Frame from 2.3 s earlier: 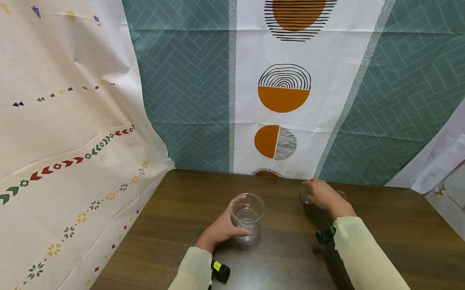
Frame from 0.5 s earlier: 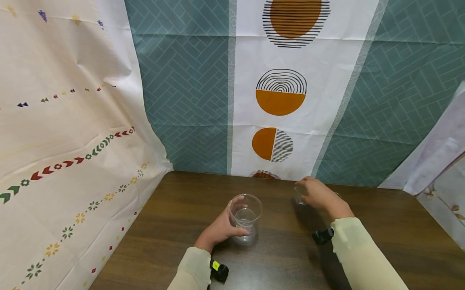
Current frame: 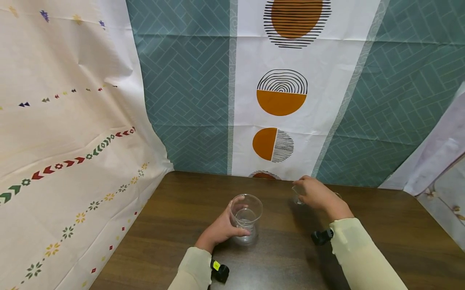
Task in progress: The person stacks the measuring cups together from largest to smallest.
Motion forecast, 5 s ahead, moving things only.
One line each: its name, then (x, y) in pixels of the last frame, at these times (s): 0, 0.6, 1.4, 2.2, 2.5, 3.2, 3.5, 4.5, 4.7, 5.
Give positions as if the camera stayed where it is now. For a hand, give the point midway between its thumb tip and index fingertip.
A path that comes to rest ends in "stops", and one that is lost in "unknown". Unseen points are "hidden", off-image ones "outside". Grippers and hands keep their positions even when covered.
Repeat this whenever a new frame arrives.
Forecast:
medium clear measuring cup: (299, 194) (298, 194) (295, 193) (293, 193) (293, 193) (290, 194) (289, 194) (285, 195) stops
right hand: (294, 191) (293, 191) (290, 190) (288, 190) (287, 190) (285, 190) (283, 190) (278, 191) stops

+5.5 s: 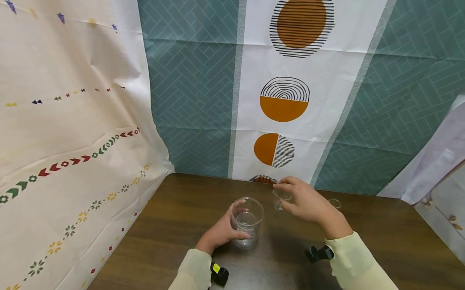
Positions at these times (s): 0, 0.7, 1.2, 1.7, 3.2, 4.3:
medium clear measuring cup: (281, 199) (277, 200) (275, 199) (273, 199) (266, 202) (257, 203)
right hand: (275, 195) (271, 194) (268, 195) (267, 195) (258, 196) (252, 200)

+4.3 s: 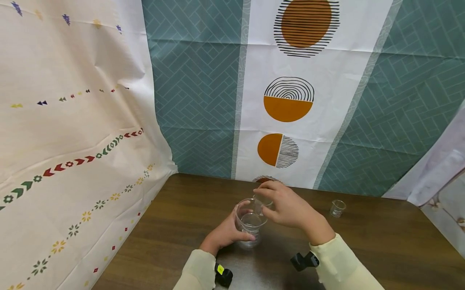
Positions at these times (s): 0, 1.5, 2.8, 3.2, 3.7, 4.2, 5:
medium clear measuring cup: (262, 204) (257, 210) (251, 215) (250, 216) (250, 217) stops
right hand: (256, 200) (250, 206) (246, 213) (244, 214) stops

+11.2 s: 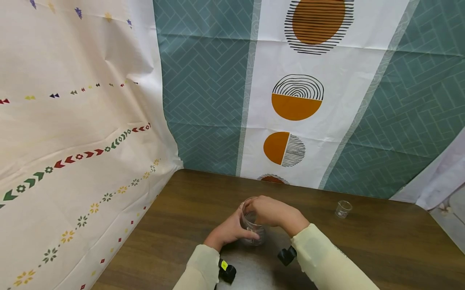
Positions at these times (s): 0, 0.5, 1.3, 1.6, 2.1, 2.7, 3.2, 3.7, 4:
right hand: (247, 220) (248, 221) (250, 219) (252, 218) (254, 219) (256, 218) (259, 214) (263, 212) (266, 210)

